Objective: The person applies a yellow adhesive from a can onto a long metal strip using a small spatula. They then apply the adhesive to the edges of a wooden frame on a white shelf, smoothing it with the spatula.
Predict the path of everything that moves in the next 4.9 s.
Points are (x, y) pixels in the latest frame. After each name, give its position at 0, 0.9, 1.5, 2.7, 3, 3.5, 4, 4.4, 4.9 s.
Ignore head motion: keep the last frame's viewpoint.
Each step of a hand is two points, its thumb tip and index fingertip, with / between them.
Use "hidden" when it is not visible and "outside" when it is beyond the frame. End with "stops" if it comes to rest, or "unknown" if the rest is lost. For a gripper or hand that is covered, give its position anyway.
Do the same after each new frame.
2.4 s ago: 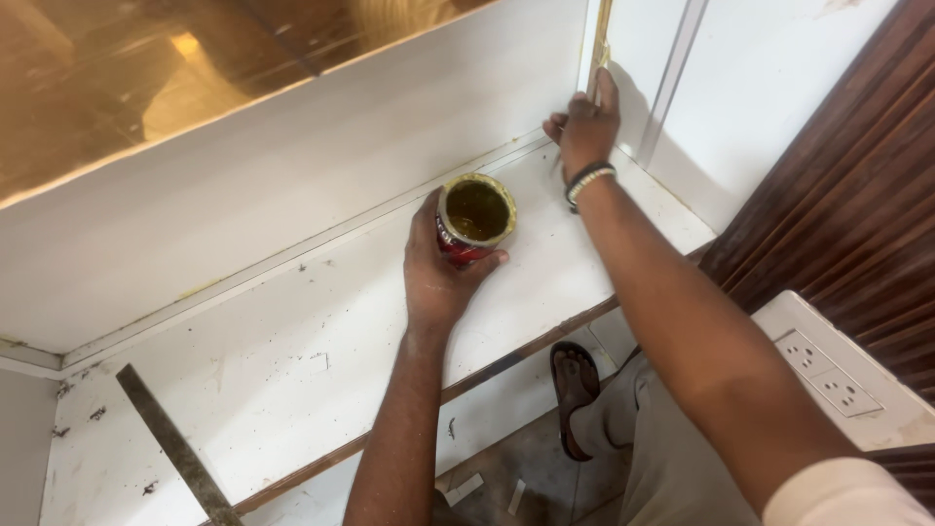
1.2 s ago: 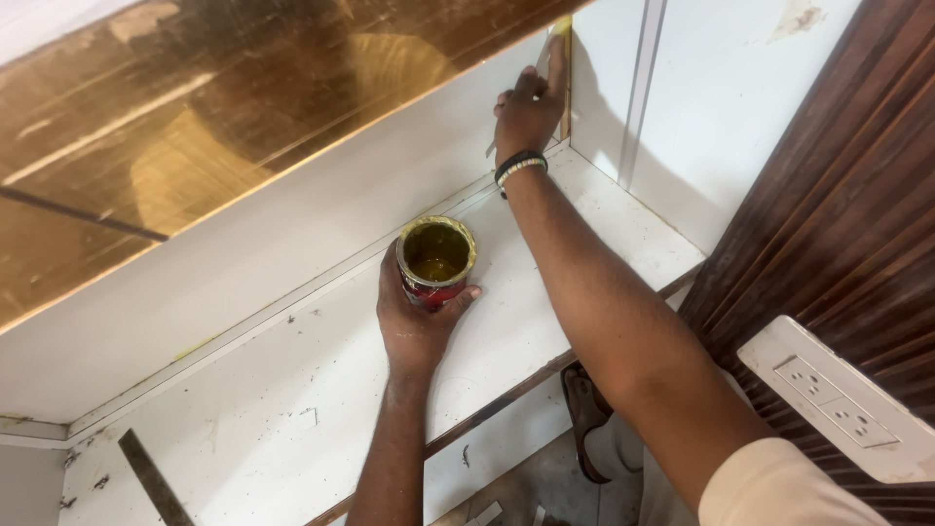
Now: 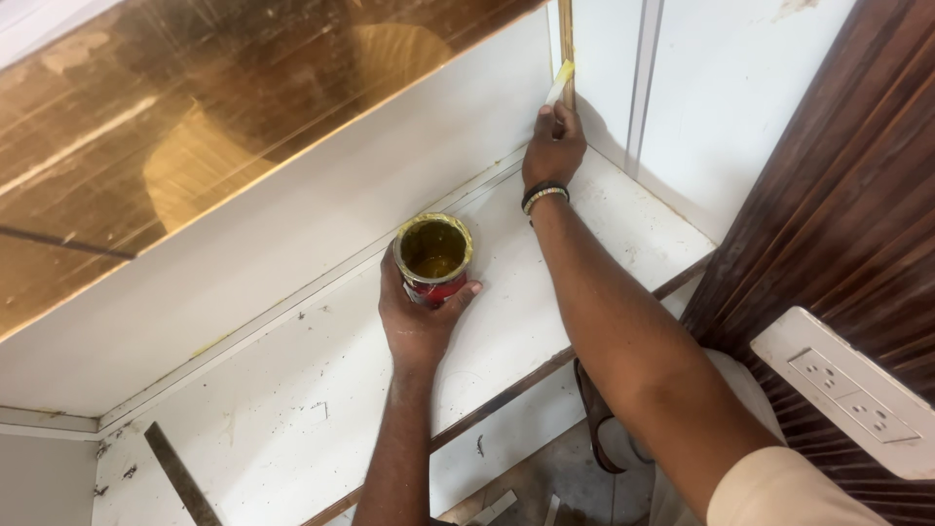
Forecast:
thin metal spatula: (557, 88) (520, 131) (523, 149) (560, 110) (564, 137) (528, 164) (530, 131) (566, 110) (553, 155)
left hand: (483, 284)/(407, 235) (474, 283)/(399, 237) (471, 280)/(399, 236) (473, 290)/(398, 238) (473, 290)/(397, 239) (474, 288)/(402, 238) (477, 286)/(405, 235) (469, 295)/(401, 243) (469, 296)/(393, 245)
right hand: (546, 109)/(552, 103) (541, 111)/(525, 105) (530, 128)/(523, 124) (572, 128)/(567, 115) (569, 151)/(565, 141) (532, 137)/(547, 129) (529, 113)/(545, 88) (578, 122)/(577, 116) (562, 155)/(551, 151)

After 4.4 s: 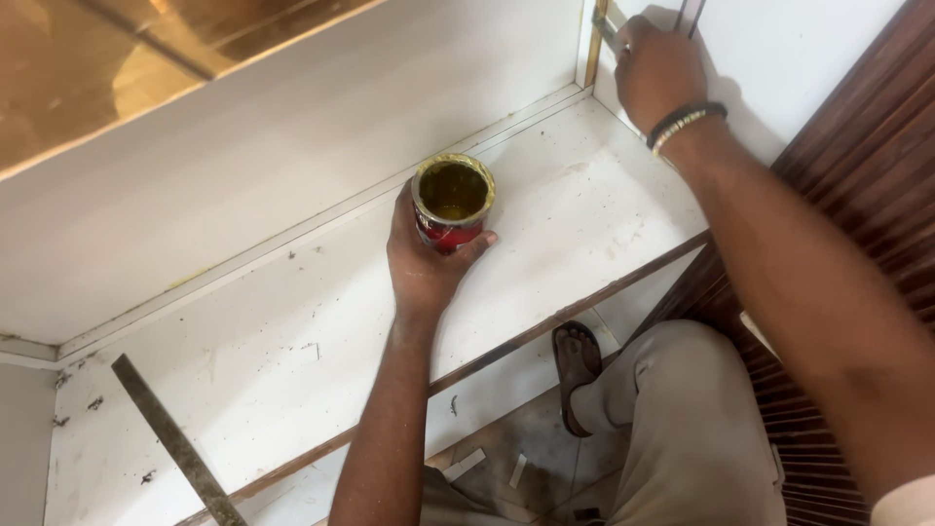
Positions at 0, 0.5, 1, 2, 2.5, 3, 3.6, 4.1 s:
thin metal spatula: (614, 39) (588, 95) (569, 110) (524, 189) (464, 207) (497, 190) (553, 112) (574, 86)
left hand: (498, 237)/(426, 176) (497, 240)/(417, 177) (498, 237)/(425, 177) (487, 232)/(420, 177) (488, 231)/(422, 174) (481, 234)/(400, 177) stops
right hand: (626, 55)/(625, 48) (598, 96)/(586, 90) (561, 104)/(579, 83) (504, 193)/(500, 181) (456, 218)/(449, 212) (515, 209)/(507, 187) (562, 105)/(537, 96) (557, 93)/(579, 76)

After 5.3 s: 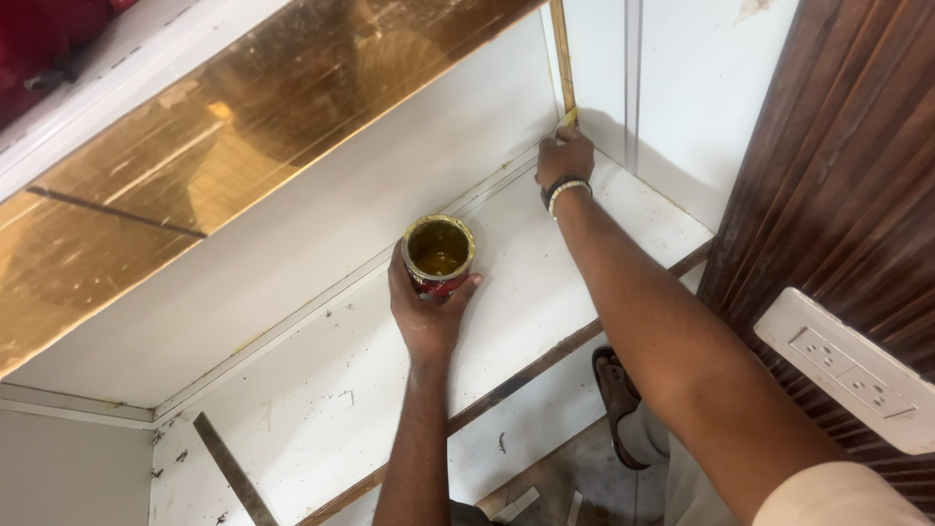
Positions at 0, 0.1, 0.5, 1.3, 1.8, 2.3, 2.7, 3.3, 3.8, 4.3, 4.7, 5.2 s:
thin metal spatula: (565, 129) (565, 122) (560, 72) (572, 162) (581, 143) (585, 122) (582, 15) hidden hidden hidden (551, 69) hidden
right hand: (546, 137)/(554, 131) (545, 128)/(553, 123) (537, 85)/(548, 81) (564, 177)/(573, 157) (581, 164)/(585, 137) (591, 128)/(594, 129) (581, 20)/outside outside outside outside outside outside

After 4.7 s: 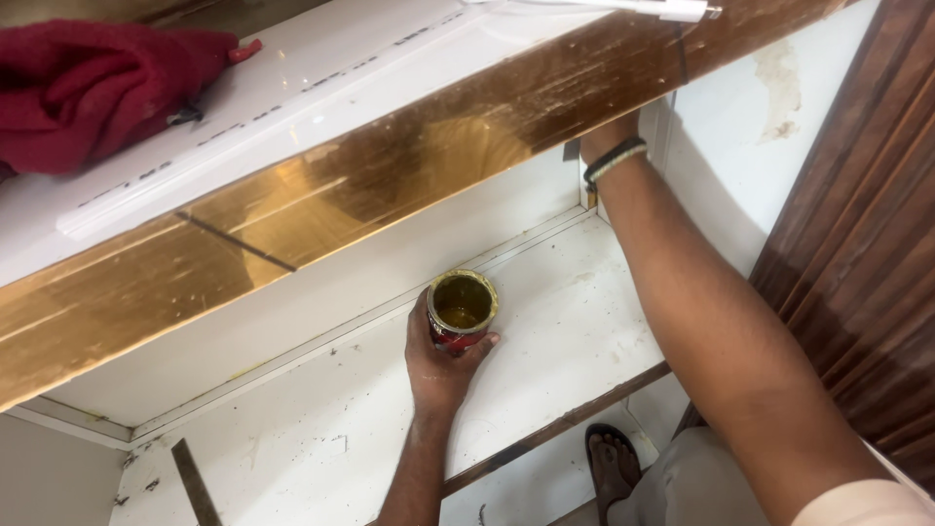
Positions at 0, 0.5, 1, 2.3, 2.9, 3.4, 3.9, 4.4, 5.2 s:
thin metal spatula: (571, 149) hidden hidden (563, 227) (568, 222) (582, 216) (577, 221) (554, 174) (602, 236)
right hand: (596, 55)/(582, 71) (561, 42)/(547, 54) (553, 42)/(539, 49) (592, 205)/(585, 201) (593, 203)/(580, 201) (597, 191)/(588, 195) (596, 197)/(583, 204) (581, 149)/(568, 152) (599, 224)/(592, 238)

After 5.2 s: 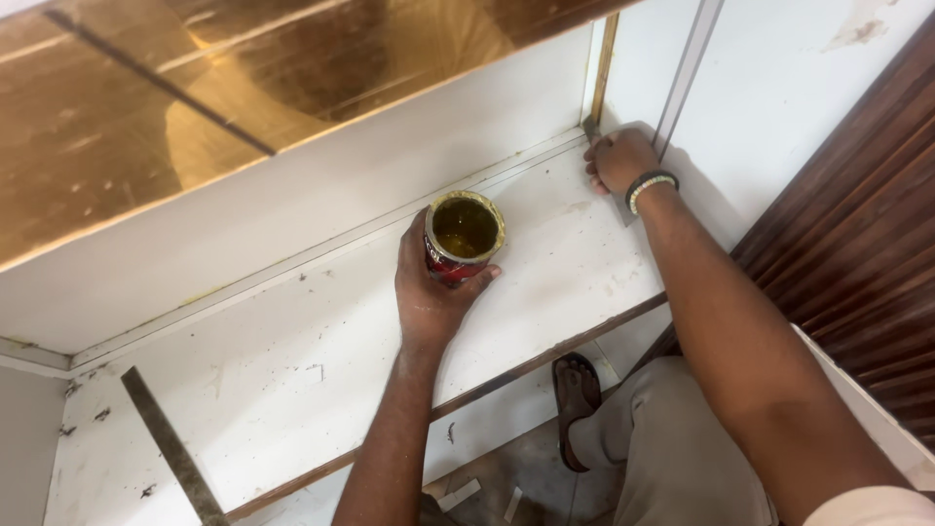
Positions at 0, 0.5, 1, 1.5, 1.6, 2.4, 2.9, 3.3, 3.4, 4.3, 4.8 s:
red adhesive can: (463, 237) (464, 239) (466, 341) outside outside outside hidden hidden hidden hidden hidden
thin metal spatula: (602, 158) (622, 91) (505, 292) (485, 502) (457, 524) outside hidden outside outside hidden hidden
left hand: (499, 269)/(429, 210) (501, 272)/(430, 213) (514, 409)/(434, 313) outside outside outside unknown
right hand: (599, 144)/(590, 160) (617, 75)/(609, 90) (532, 326)/(503, 302) outside/(481, 513) outside outside unknown

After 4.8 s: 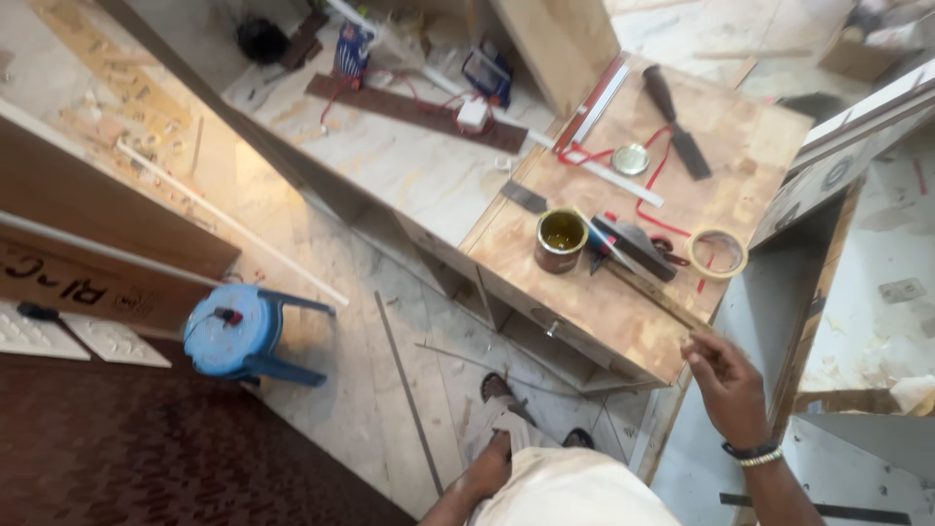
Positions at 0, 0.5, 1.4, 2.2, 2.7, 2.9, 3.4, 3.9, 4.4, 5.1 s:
blue smartphone: hidden hidden (411, 302) (425, 298) (448, 316) (453, 328) (455, 368) (419, 370) (406, 353) (366, 394)
left hand: (518, 449)/(519, 433) (454, 471)/(470, 457) (386, 328)/(407, 319) (397, 278)/(439, 312) (453, 280)/(480, 327) (459, 292)/(484, 343) (459, 348)/(461, 373) (413, 378)/(416, 365) (412, 366)/(406, 350) (397, 401)/(400, 391)
right hand: (693, 355)/(695, 335) (638, 383)/(634, 366) (435, 272)/(437, 263) (450, 260)/(445, 254) (484, 285)/(479, 275) (492, 318)/(497, 300) (529, 469)/(531, 459) outside outside (538, 460)/(542, 456)

